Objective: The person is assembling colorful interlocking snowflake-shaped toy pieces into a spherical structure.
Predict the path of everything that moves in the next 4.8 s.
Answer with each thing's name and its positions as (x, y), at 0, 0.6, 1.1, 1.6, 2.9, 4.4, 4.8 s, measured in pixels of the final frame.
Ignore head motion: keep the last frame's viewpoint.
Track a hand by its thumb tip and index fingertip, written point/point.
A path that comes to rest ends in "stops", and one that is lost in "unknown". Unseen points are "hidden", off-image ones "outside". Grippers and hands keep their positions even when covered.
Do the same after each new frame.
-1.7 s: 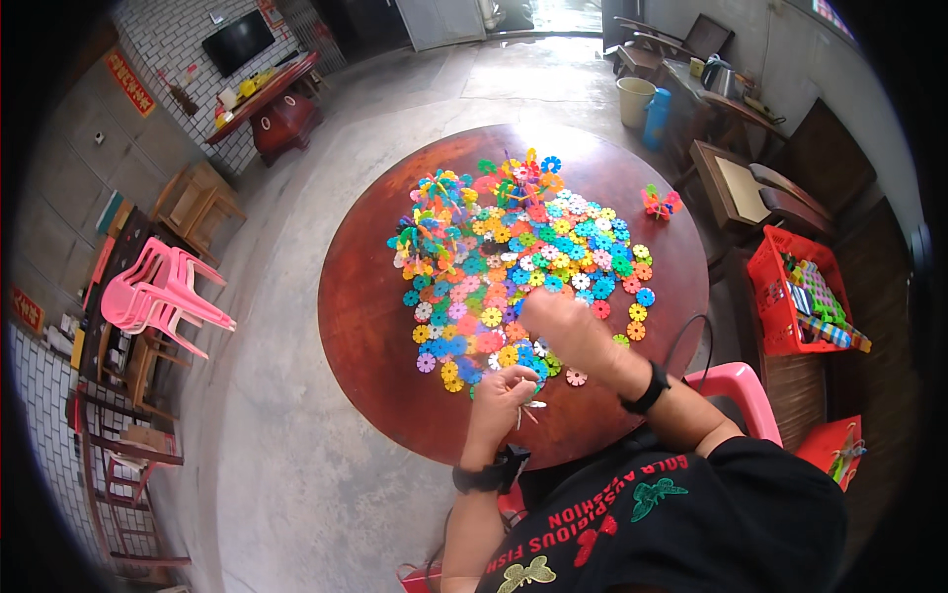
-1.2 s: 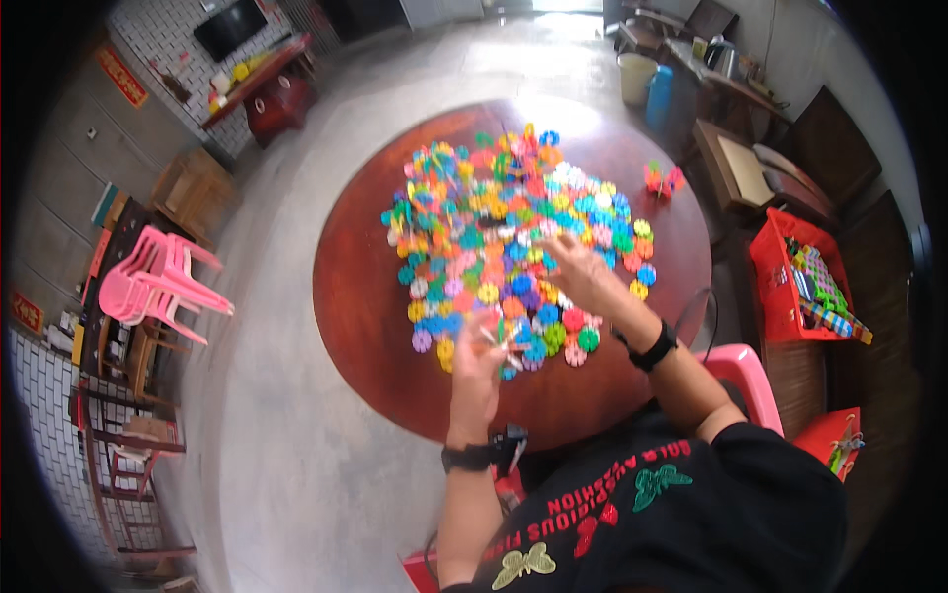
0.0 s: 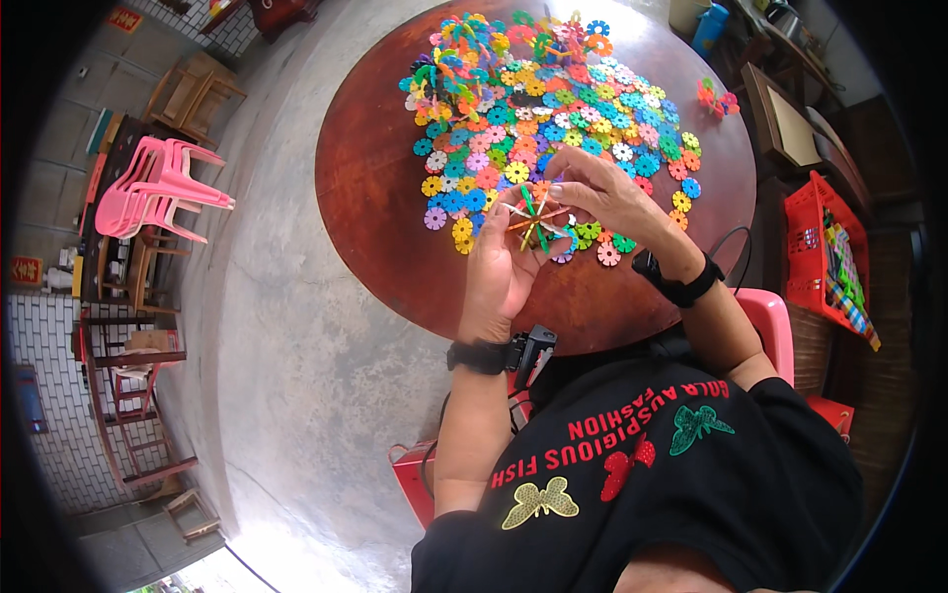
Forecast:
small snowflake-piece cluster: (536, 219) (526, 239) (528, 244) (493, 222) (485, 228) (487, 242) (504, 238)
white snowflake piece: hidden hidden (551, 235) (599, 169) hidden hidden hidden
left hand: (498, 199)/(523, 183) (517, 207)/(520, 193) (499, 208)/(512, 199) (460, 200)/(481, 183) (473, 203)/(467, 193) (501, 215)/(493, 207) (488, 204)/(488, 200)
right hand: (550, 185)/(549, 181) (543, 230)/(543, 218) (574, 233)/(572, 220) (599, 166)/(621, 186) (629, 172)/(638, 171) (609, 241)/(628, 237) (581, 177)/(582, 165)

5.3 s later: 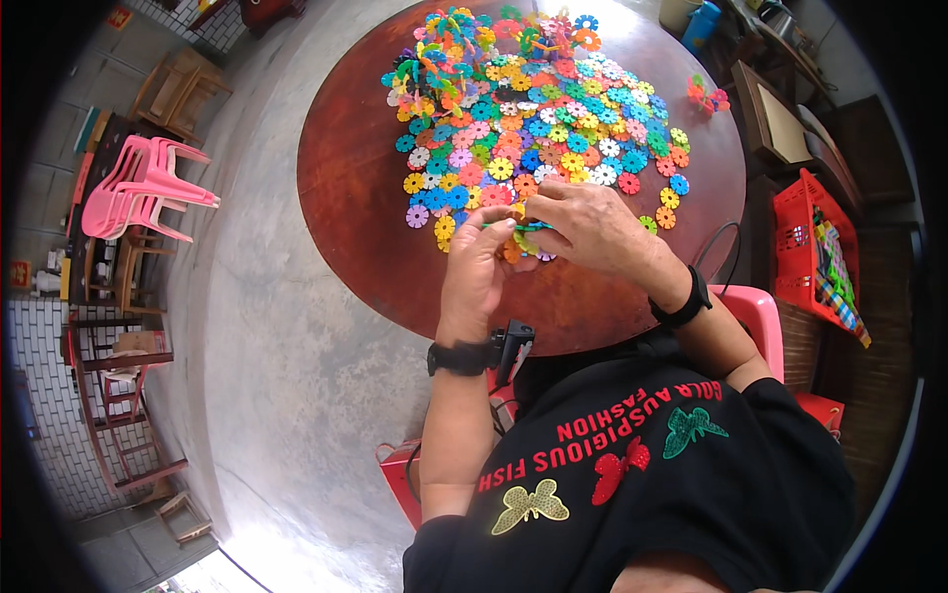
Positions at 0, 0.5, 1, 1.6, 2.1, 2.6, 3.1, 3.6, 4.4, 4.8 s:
small snowflake-piece cluster: (520, 239) (516, 252) (500, 237) (513, 227) (529, 238) (581, 258) (528, 228) (512, 223) (454, 247) (493, 223)
yellow-green snowflake piece: (526, 242) (525, 249) (508, 229) (515, 218) (549, 231) (587, 246) (614, 175) hidden hidden hidden
orange snowflake piece: (511, 251) (512, 258) (498, 243) (518, 241) (536, 238) (588, 262) (533, 222) (518, 217) (573, 267) (572, 161)
white snowflake piece: hidden hidden hidden hidden (523, 255) (571, 275) (527, 243) (513, 237) (454, 247) (496, 216)
left hand: (502, 212)/(504, 204) (500, 210)/(503, 214) (483, 204)/(484, 203) (494, 205)/(497, 200) (519, 200)/(529, 213) (578, 216)/(590, 236) (509, 199)/(520, 205) (492, 198)/(501, 202) (457, 203)/(471, 217) (470, 194)/(477, 197)
right hand: (534, 230)/(537, 211) (555, 227)/(569, 223) (575, 169)/(589, 167) (535, 227)/(531, 205) (538, 222)/(545, 213) (604, 242)/(606, 238) (629, 176)/(627, 164) (534, 209)/(539, 179) (574, 256)/(580, 246) (577, 182)/(579, 171)

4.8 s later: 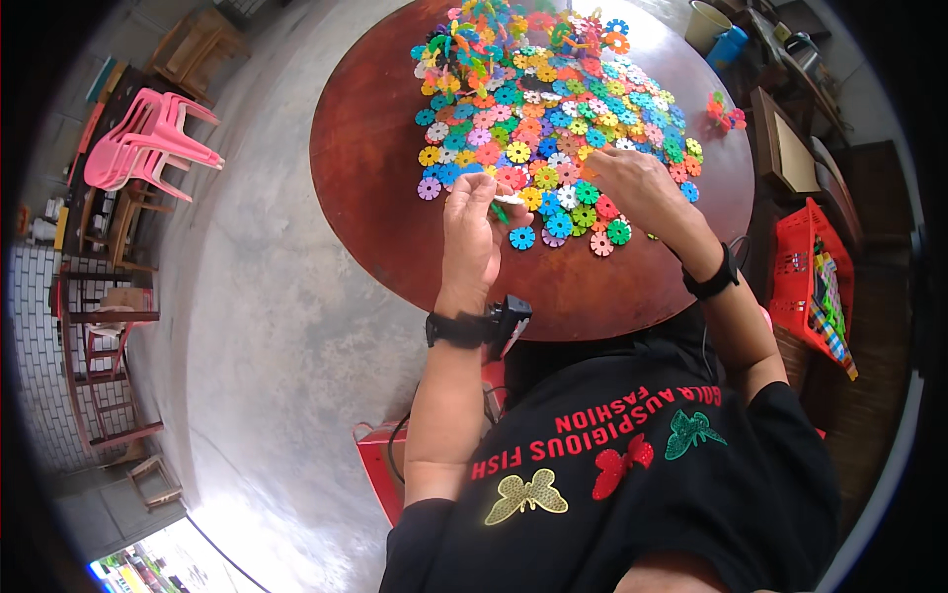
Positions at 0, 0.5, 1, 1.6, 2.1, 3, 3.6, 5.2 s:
small snowflake-piece cluster: (504, 205) (524, 230) (522, 232) (492, 218) (504, 202) hidden hidden hidden
large multicolored snowflake ball: (456, 62) (456, 62) (456, 62) (456, 62) (456, 62) (456, 62) (456, 62) (539, 158)
white snowflake piece: (508, 199) hidden hidden (634, 167) (556, 150) hidden hidden hidden
left hand: (485, 174)/(491, 178) (519, 193)/(527, 200) (510, 197)/(530, 212) (480, 186)/(487, 205) (488, 187)/(501, 201) (450, 184)/(452, 200) (517, 200)/(503, 172) (438, 165)/(468, 153)
right hand: (589, 177)/(592, 167) (538, 228)/(540, 211) (533, 220)/(537, 211) (648, 184)/(657, 174) (573, 162)/(576, 164) (587, 244)/(594, 230) (602, 140)/(606, 142) (597, 158)/(546, 75)

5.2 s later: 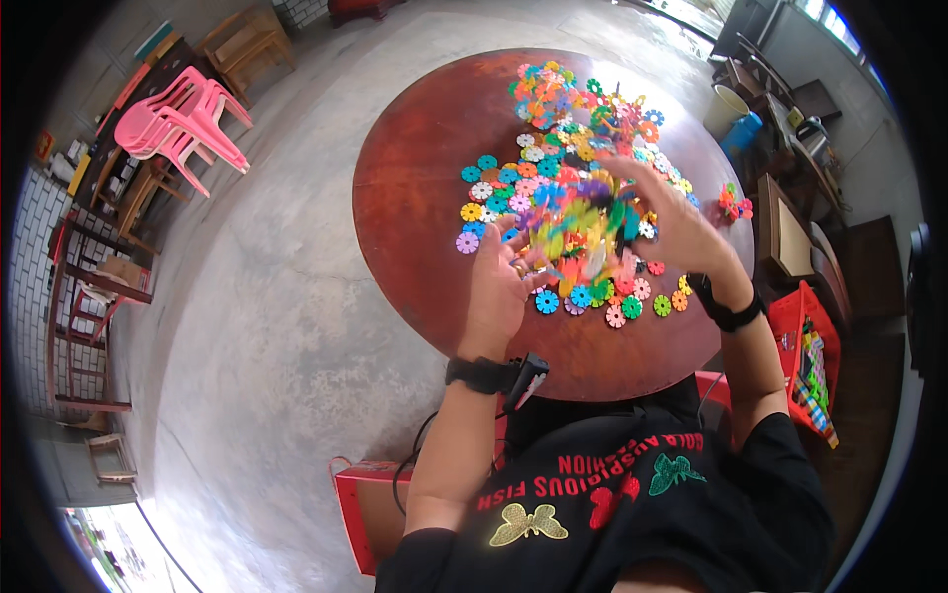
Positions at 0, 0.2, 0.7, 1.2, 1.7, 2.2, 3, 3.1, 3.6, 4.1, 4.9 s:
large multicolored snowflake ball: (579, 230) (587, 261) (467, 227) (459, 229) (451, 228) (468, 228) (492, 228) (493, 227) (552, 243) (594, 270) (599, 286)
left hand: (488, 220)/(512, 214) (546, 240)/(543, 213) (416, 236)/(448, 210) (410, 241)/(434, 212) (410, 241)/(431, 207) (417, 238)/(440, 209) (439, 223)/(461, 204) (436, 225)/(459, 204) (519, 234)/(503, 219) (559, 262)/(542, 237) (611, 307)/(608, 263)
right hand: (630, 237)/(603, 157) (638, 272)/(612, 201) (650, 297)/(623, 247) (551, 235)/(528, 186) (543, 206)/(520, 163) (587, 263)/(559, 250) (613, 261)/(591, 245) (600, 274)/(579, 255) (612, 214)/(596, 200) (636, 251)/(639, 243) (618, 288)/(630, 283)

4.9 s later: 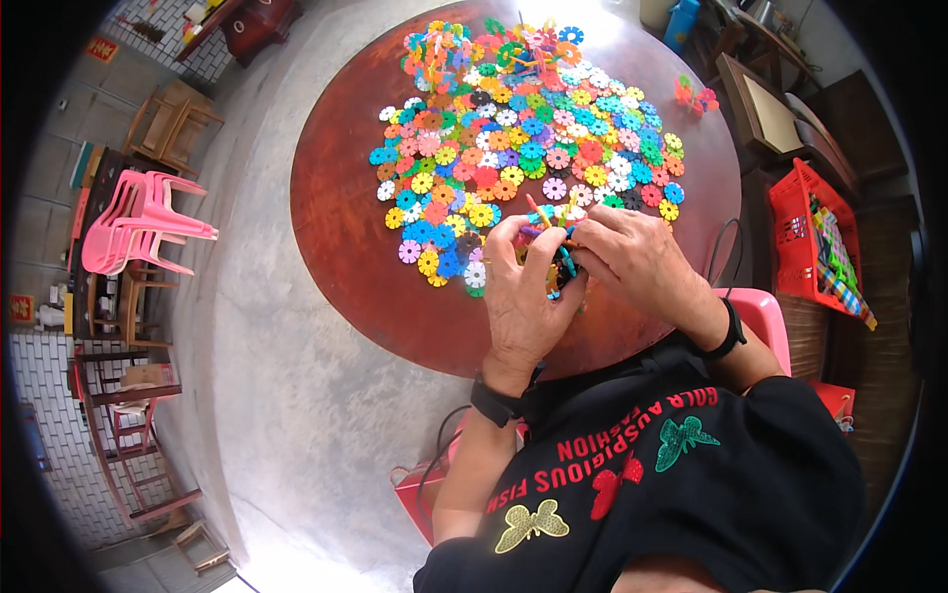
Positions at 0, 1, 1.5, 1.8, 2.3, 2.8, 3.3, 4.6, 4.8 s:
large multicolored snowflake ball: (555, 252) (574, 253) (578, 248) (571, 251) (564, 255) (578, 253) stops
left hand: (580, 268)/(557, 226) (580, 261)/(580, 212) (568, 262)/(547, 211) (577, 263)/(544, 212) (588, 278)/(566, 212) (574, 228)/(582, 194) (579, 205)/(582, 196) (559, 225)/(557, 200) (554, 225)/(553, 202)
right hand: (577, 248)/(589, 238) (597, 255)/(611, 247) (619, 241)/(632, 231) (617, 244)/(623, 229) (592, 266)/(603, 251) (586, 251)/(593, 240) (584, 244)/(588, 230) (600, 226)/(609, 209) (598, 225)/(603, 206)

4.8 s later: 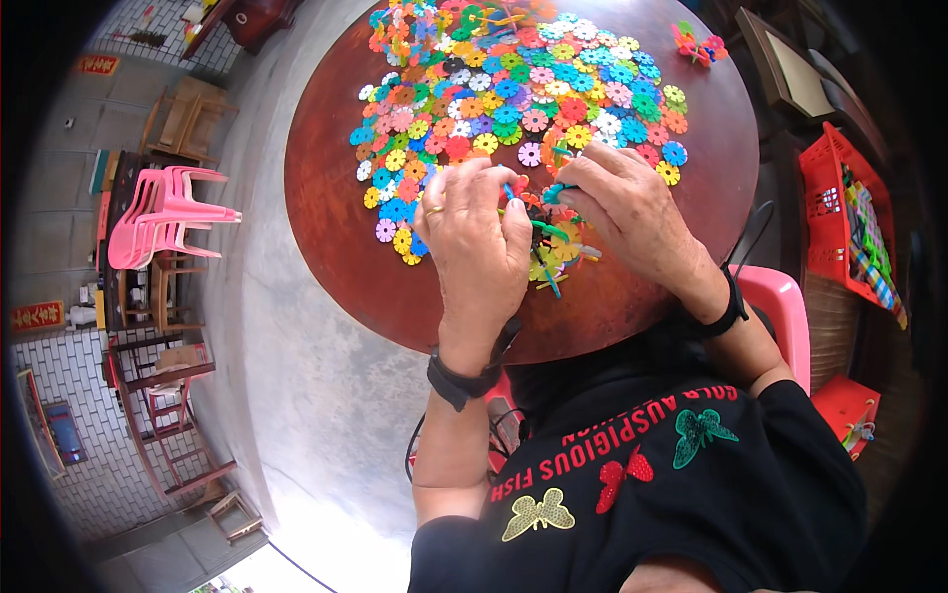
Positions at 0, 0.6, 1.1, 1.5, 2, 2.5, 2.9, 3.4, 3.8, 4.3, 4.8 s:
large multicolored snowflake ball: (539, 225) (539, 235) (544, 234) (551, 232) (543, 227) (545, 227) (552, 229) (558, 229) (542, 217) stops
left hand: (513, 197)/(512, 172) (520, 202)/(528, 190) (522, 203)/(531, 188) (524, 201)/(531, 187) (523, 201)/(530, 192) (522, 203)/(527, 188) (537, 214)/(547, 196) (542, 212)/(552, 194) (517, 196)/(526, 185) (516, 198)/(528, 189) (538, 198)/(543, 190)
right hand: (565, 195)/(570, 172) (564, 234)/(577, 212) (571, 229)/(577, 225) (577, 244)/(589, 240) (579, 217)/(584, 201) (573, 236)/(586, 216) (574, 227)/(575, 216) (583, 236)/(589, 229) (579, 225)/(588, 210) (580, 195)/(586, 175) (568, 228)/(572, 217)

